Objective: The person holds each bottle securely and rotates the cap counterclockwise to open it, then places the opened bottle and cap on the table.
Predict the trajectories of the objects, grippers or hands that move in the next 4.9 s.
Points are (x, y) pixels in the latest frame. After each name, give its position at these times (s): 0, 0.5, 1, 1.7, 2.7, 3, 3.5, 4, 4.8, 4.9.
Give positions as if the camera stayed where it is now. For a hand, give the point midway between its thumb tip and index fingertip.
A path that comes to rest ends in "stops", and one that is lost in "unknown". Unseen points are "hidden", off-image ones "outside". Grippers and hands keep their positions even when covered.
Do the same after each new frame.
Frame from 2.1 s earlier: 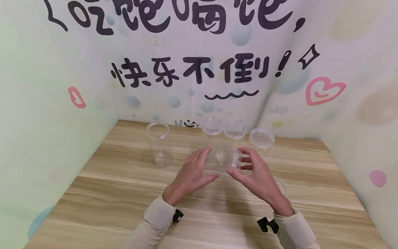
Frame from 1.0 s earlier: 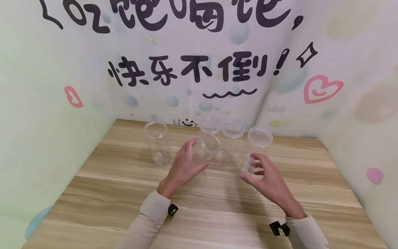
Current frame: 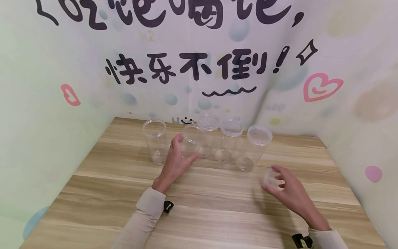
clear plastic jar: (191, 145) (184, 142) (178, 140) (176, 141) (173, 143) stops
clear plastic lid: (271, 178) (284, 184) (290, 186) (293, 189) (294, 188) (294, 188) (297, 189) (300, 193) (291, 196) (290, 196)
clear plastic jar: (157, 142) (153, 142) (147, 140) (144, 142) stops
left hand: (189, 144) (182, 141) (176, 139) (174, 139) (189, 167) (199, 147) (203, 134) (205, 132) (204, 138) (204, 138)
right hand: (265, 176) (278, 181) (283, 183) (288, 185) (290, 186) (289, 185) (292, 187) (296, 192) (290, 196) (289, 196)

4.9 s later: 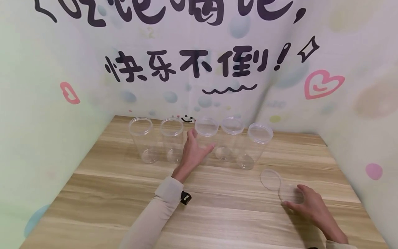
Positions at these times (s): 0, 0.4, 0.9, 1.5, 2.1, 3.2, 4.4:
clear plastic lid: (290, 194) (283, 189) (280, 187) (283, 190) stops
clear plastic jar: (205, 141) (204, 144) (206, 147) (212, 152) (217, 155) (223, 161) (222, 163)
clear plastic lid: (206, 126) (207, 128) (213, 130) (223, 141) (230, 146) (240, 158) (237, 160)
clear plastic lid: (271, 180) (265, 175) (262, 173) (262, 173) (262, 173) hidden hidden
left hand: (204, 136) (204, 138) (207, 142) (214, 150) (219, 154) (225, 163) (225, 165)
right hand: (290, 194) (282, 190) (279, 188) (277, 166) (255, 151) (236, 155) (232, 159)

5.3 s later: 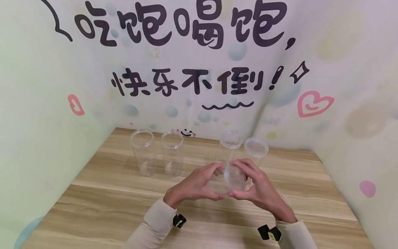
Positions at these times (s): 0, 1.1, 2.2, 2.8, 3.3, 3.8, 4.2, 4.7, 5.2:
clear plastic jar: (221, 178) (216, 168) stops
clear plastic lid: (235, 176) (231, 167) stops
left hand: (223, 182) (217, 172) (219, 172) stops
right hand: (228, 179) (232, 168) (229, 167) (229, 167) (230, 167) (230, 168) (232, 166) (229, 167) (229, 167)

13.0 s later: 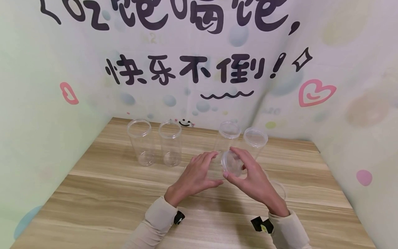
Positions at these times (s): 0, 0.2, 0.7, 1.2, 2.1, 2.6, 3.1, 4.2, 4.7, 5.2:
clear plastic jar: (216, 163) (216, 163) (216, 162) (216, 162) (216, 163) (216, 164) (215, 163) (213, 160) (213, 157) (209, 150)
clear plastic lid: (232, 163) (232, 162) (233, 161) (232, 161) (233, 162) (233, 163) (234, 163) (239, 163) (244, 164) (249, 168)
left hand: (220, 168) (220, 168) (220, 167) (220, 167) (219, 167) (219, 169) (219, 169) (216, 163) (216, 158) (210, 149)
right hand: (226, 161) (226, 161) (230, 157) (229, 158) (227, 159) (226, 162) (227, 163) (233, 162) (237, 163) (242, 165)

